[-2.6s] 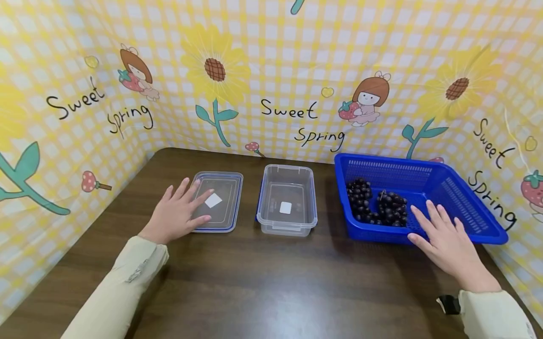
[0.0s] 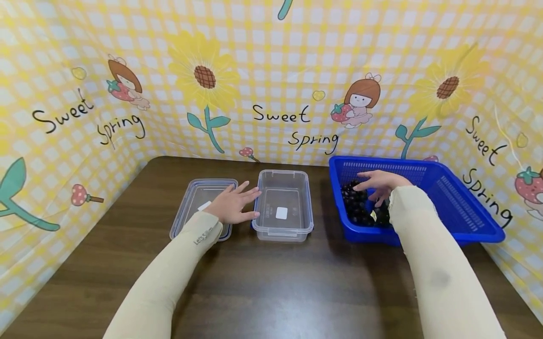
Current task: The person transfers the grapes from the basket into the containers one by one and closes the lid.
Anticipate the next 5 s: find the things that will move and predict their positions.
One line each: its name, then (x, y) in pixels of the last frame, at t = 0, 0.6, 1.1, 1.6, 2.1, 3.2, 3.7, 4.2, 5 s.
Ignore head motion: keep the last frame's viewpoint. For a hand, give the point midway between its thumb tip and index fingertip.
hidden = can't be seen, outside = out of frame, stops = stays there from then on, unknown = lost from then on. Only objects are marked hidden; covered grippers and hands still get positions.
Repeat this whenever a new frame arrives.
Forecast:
bunch of dark grapes: (356, 202) (356, 202) (356, 202) (354, 203) (352, 203) (358, 196) (359, 185) (356, 180) (346, 179)
right hand: (346, 181) (348, 187) (345, 188) (339, 191) (340, 196) (351, 186) (349, 179) (345, 175) (334, 172)

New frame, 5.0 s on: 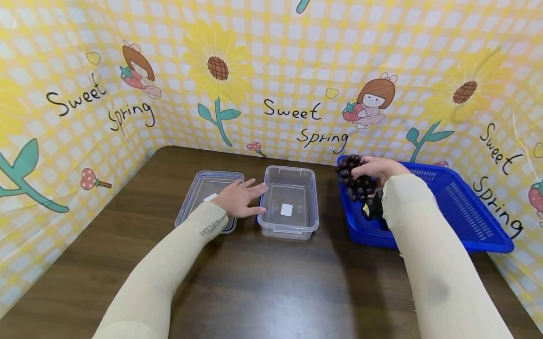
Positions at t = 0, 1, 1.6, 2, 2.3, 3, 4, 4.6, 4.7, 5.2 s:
bunch of dark grapes: (356, 179) (315, 172) (293, 174) (285, 186) (285, 191) (280, 198) (279, 205) stops
right hand: (343, 172) (304, 161) (284, 163) (280, 175) (280, 183) (277, 191) (274, 196) (276, 193) (278, 189) (284, 181)

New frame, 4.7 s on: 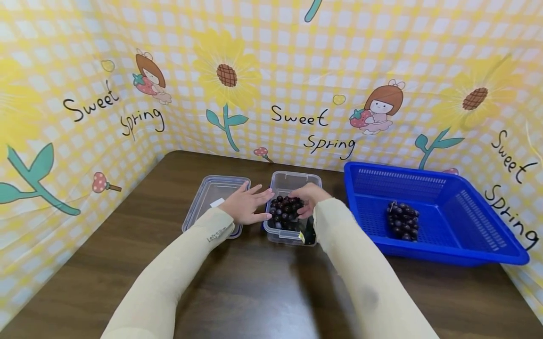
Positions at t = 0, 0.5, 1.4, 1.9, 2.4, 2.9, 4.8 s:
right hand: (284, 194) (291, 186) (387, 192) (396, 188) unknown

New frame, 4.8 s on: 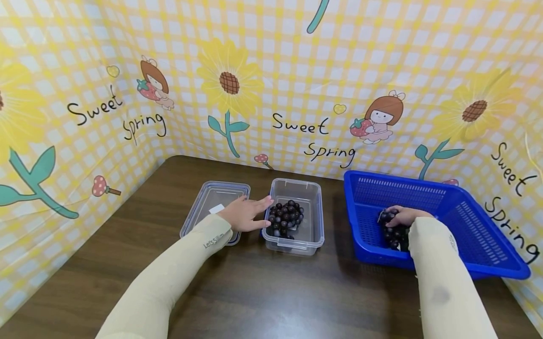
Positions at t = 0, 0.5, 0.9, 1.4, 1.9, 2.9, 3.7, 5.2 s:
bunch of dark grapes: hidden hidden (387, 221) (381, 209) (385, 198) (383, 175) (347, 180) (302, 209)

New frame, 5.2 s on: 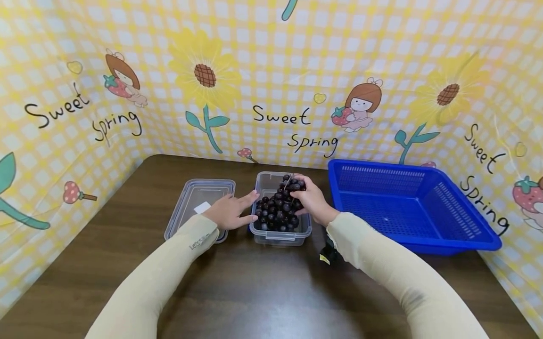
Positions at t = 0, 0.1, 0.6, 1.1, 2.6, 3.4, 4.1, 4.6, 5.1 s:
left hand: (249, 205) (250, 205) (250, 205) (250, 204) (250, 205) (194, 177) (159, 182) (156, 218) (160, 236)
right hand: (282, 185) (283, 185) (281, 187) (287, 185) (284, 182) (242, 194) (217, 208) (218, 233) (215, 241)

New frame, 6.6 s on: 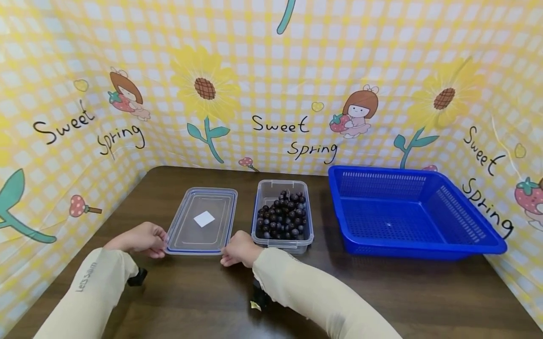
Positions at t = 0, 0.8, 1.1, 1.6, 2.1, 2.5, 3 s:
clear plastic lid with blue rim: (203, 220) (214, 205) (230, 202) (261, 197) (277, 192) stops
left hand: (157, 246) (173, 235) (190, 229) (223, 224) (239, 216) (234, 211) (228, 201)
right hand: (213, 250) (231, 231) (248, 229) (280, 223) (299, 218) (299, 201) (293, 190)

